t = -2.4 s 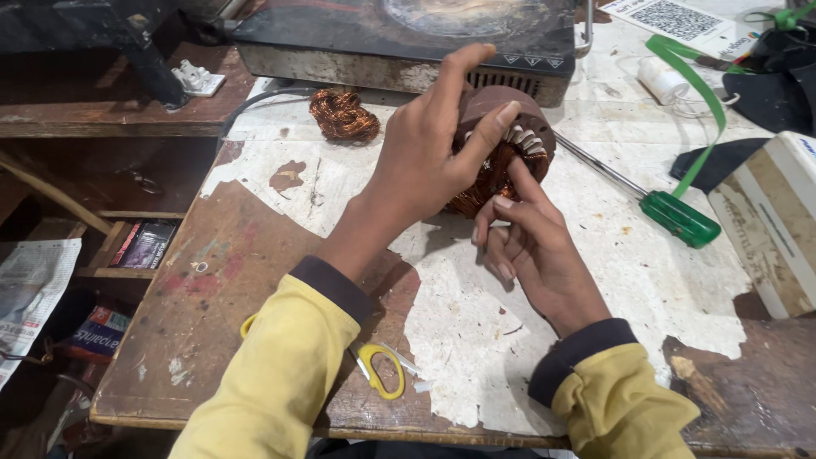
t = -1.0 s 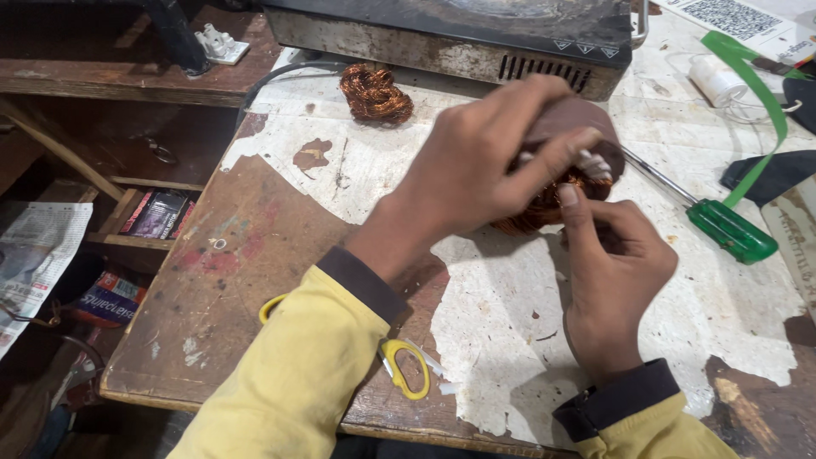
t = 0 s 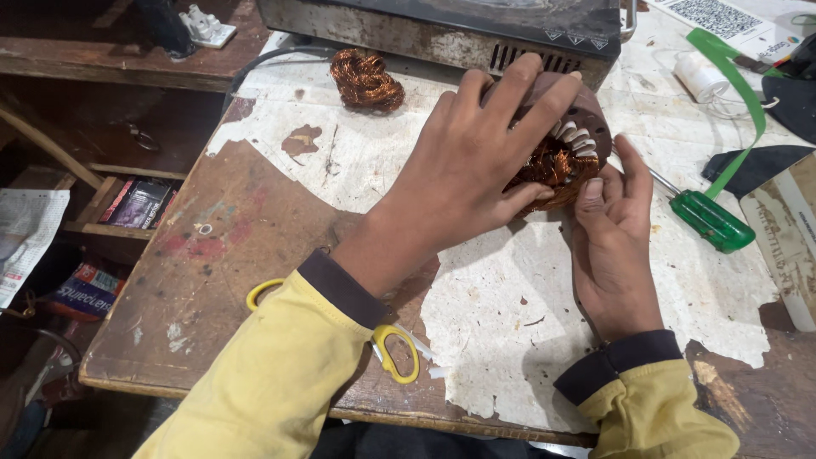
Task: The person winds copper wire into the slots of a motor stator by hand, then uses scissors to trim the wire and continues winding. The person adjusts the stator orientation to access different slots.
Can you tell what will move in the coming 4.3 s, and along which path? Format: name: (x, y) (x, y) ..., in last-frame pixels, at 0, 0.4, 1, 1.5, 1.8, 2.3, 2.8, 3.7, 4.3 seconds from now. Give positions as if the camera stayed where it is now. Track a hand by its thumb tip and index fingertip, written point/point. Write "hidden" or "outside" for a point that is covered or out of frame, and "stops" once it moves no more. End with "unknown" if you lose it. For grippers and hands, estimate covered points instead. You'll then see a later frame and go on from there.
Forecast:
brown motor stator with copper windings: (544, 140) (545, 145) (544, 145) (523, 144) (529, 144) (537, 153) (545, 157) (504, 214) (491, 212)
left hand: (536, 192)/(573, 75) (507, 132)/(566, 65) (504, 139)/(556, 46) (496, 182)/(436, 95) (485, 181)/(461, 101) (515, 193)/(494, 48) (511, 165)/(501, 48) (452, 135)/(507, 138) (481, 204)/(549, 136)
right hand: (593, 182)/(612, 145) (588, 180)/(584, 141) (581, 189)/(594, 152) (535, 207)/(589, 151) (532, 211)/(593, 152) (537, 198)/(571, 142) (541, 205)/(570, 145) (549, 237)/(530, 167) (526, 220)/(549, 157)

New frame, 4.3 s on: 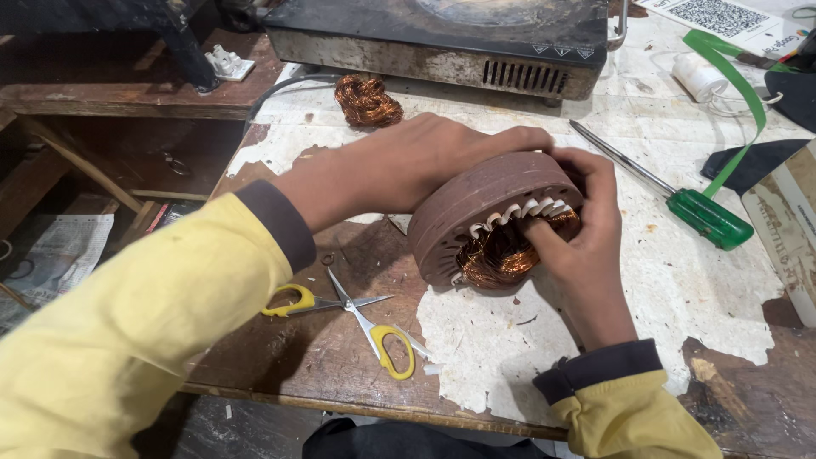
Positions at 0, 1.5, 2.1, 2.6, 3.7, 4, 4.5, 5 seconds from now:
brown motor stator with copper windings: (497, 219) (478, 233) (508, 213) (494, 212) (491, 215) (493, 214) (491, 203) (454, 208)
left hand: (486, 212)/(549, 143) (457, 196)/(472, 170) (458, 193)/(457, 193) (456, 197)/(501, 150) (457, 220)/(456, 124) (455, 213)/(443, 125) (440, 201)/(426, 112) (435, 219)/(467, 143)
right hand: (532, 226)/(552, 163) (518, 252)/(507, 138) (536, 236)/(550, 146) (513, 225)/(520, 135) (540, 220)/(522, 158) (534, 217)/(521, 152) (514, 202)/(521, 151) (493, 209)/(485, 142)

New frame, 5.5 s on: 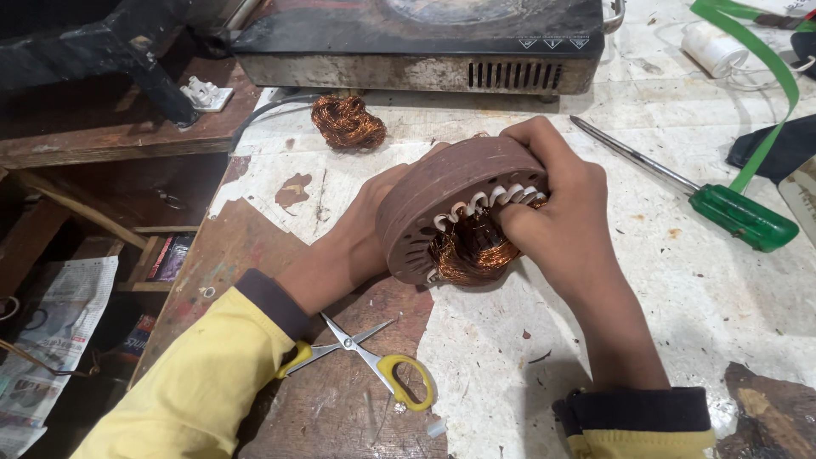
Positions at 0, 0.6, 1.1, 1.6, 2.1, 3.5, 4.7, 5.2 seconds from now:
brown motor stator with copper windings: (463, 210) (469, 210) (470, 214) (490, 208) (495, 197) (468, 192) (476, 196) (498, 186)
left hand: (443, 232)/(455, 180) (446, 219)/(448, 166) (410, 213)/(428, 187) (491, 142)/(534, 72) (470, 132)/(448, 99) (413, 149)/(408, 106) (466, 151)/(482, 42) (471, 119)/(504, 66)
right hand: (512, 202)/(503, 153) (512, 210)/(507, 163) (518, 212)/(506, 162) (532, 210)/(527, 155) (529, 213)/(534, 158) (512, 195)/(508, 154) (505, 203)/(514, 158) (527, 205)/(540, 148)

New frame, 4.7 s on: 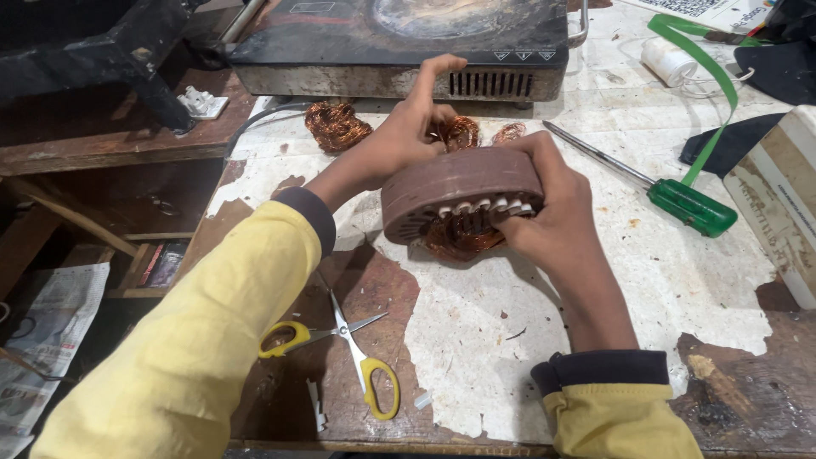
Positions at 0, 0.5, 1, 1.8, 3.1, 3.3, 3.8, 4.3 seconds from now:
brown motor stator with copper windings: (462, 200) (483, 191) (474, 197) (478, 199) (482, 184) (483, 183) (493, 188) (498, 186)
yellow-handled scissors: (343, 331) (343, 331) (343, 331) (343, 331) (344, 210) stops
left hand: (452, 159)/(464, 57) (455, 129)/(486, 79) (430, 178)/(433, 122) (481, 153)/(475, 129) (381, 215)/(351, 172) (458, 231)/(374, 167) (458, 216)/(405, 143) (465, 211)/(413, 151)
right hand: (488, 206)/(495, 163) (510, 208)/(520, 154) (498, 205)/(504, 159) (509, 216)/(518, 167) (516, 196)/(536, 155) (531, 188)/(535, 141) (521, 230)/(549, 158) (522, 229)/(549, 147)

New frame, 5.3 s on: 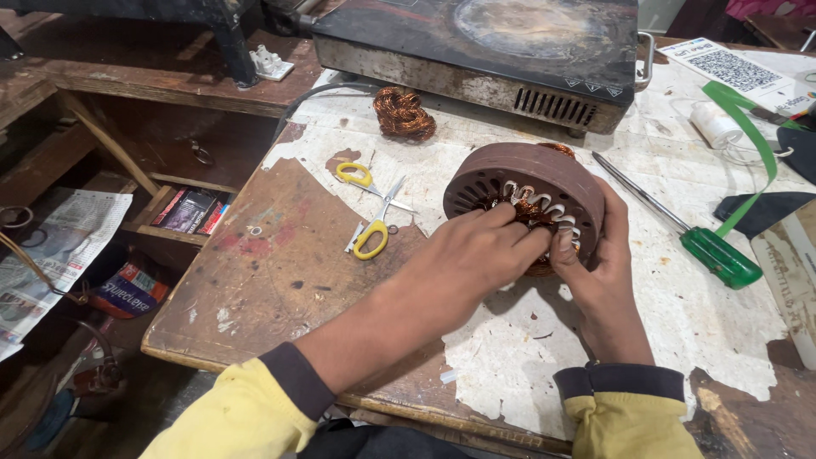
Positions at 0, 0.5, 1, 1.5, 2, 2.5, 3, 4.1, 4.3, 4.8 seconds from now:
brown motor stator with copper windings: (524, 207) (520, 208) (535, 209) (541, 210) (538, 210) (551, 211) (538, 208) (519, 208) (515, 206) (512, 208)
left hand: (493, 263)/(532, 235) (482, 269)/(535, 228) (528, 290)/(553, 248) (537, 281)/(552, 247) (494, 264)/(506, 231) (504, 269)/(510, 244) (528, 282)/(552, 255) (526, 273)/(569, 230) (530, 269)/(578, 231) (542, 267)/(554, 249)
right hand: (557, 232)/(586, 178) (554, 238)/(581, 183) (592, 225)/(599, 166) (610, 228)/(617, 171) (599, 239)/(609, 187) (604, 255)/(615, 194) (606, 233)/(615, 184) (582, 239)/(593, 202) (581, 241)/(594, 202) (576, 231)/(583, 200)

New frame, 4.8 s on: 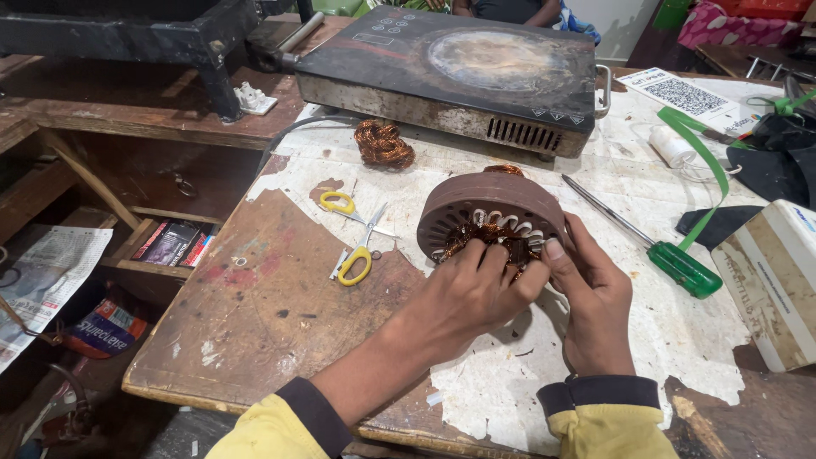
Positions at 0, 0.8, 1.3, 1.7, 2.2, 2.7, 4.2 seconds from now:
left hand: (524, 284)/(533, 266) (511, 281)/(524, 267) (532, 293)/(556, 270) (540, 295)/(554, 269) (517, 274)/(527, 243) (498, 269)/(517, 230) (546, 332)/(541, 317)
right hand: (554, 248)/(559, 218) (548, 250)/(561, 216) (559, 257)/(571, 228) (559, 253)/(572, 224) (557, 246)/(569, 216) (548, 250)/(566, 219) (563, 254)/(573, 228)

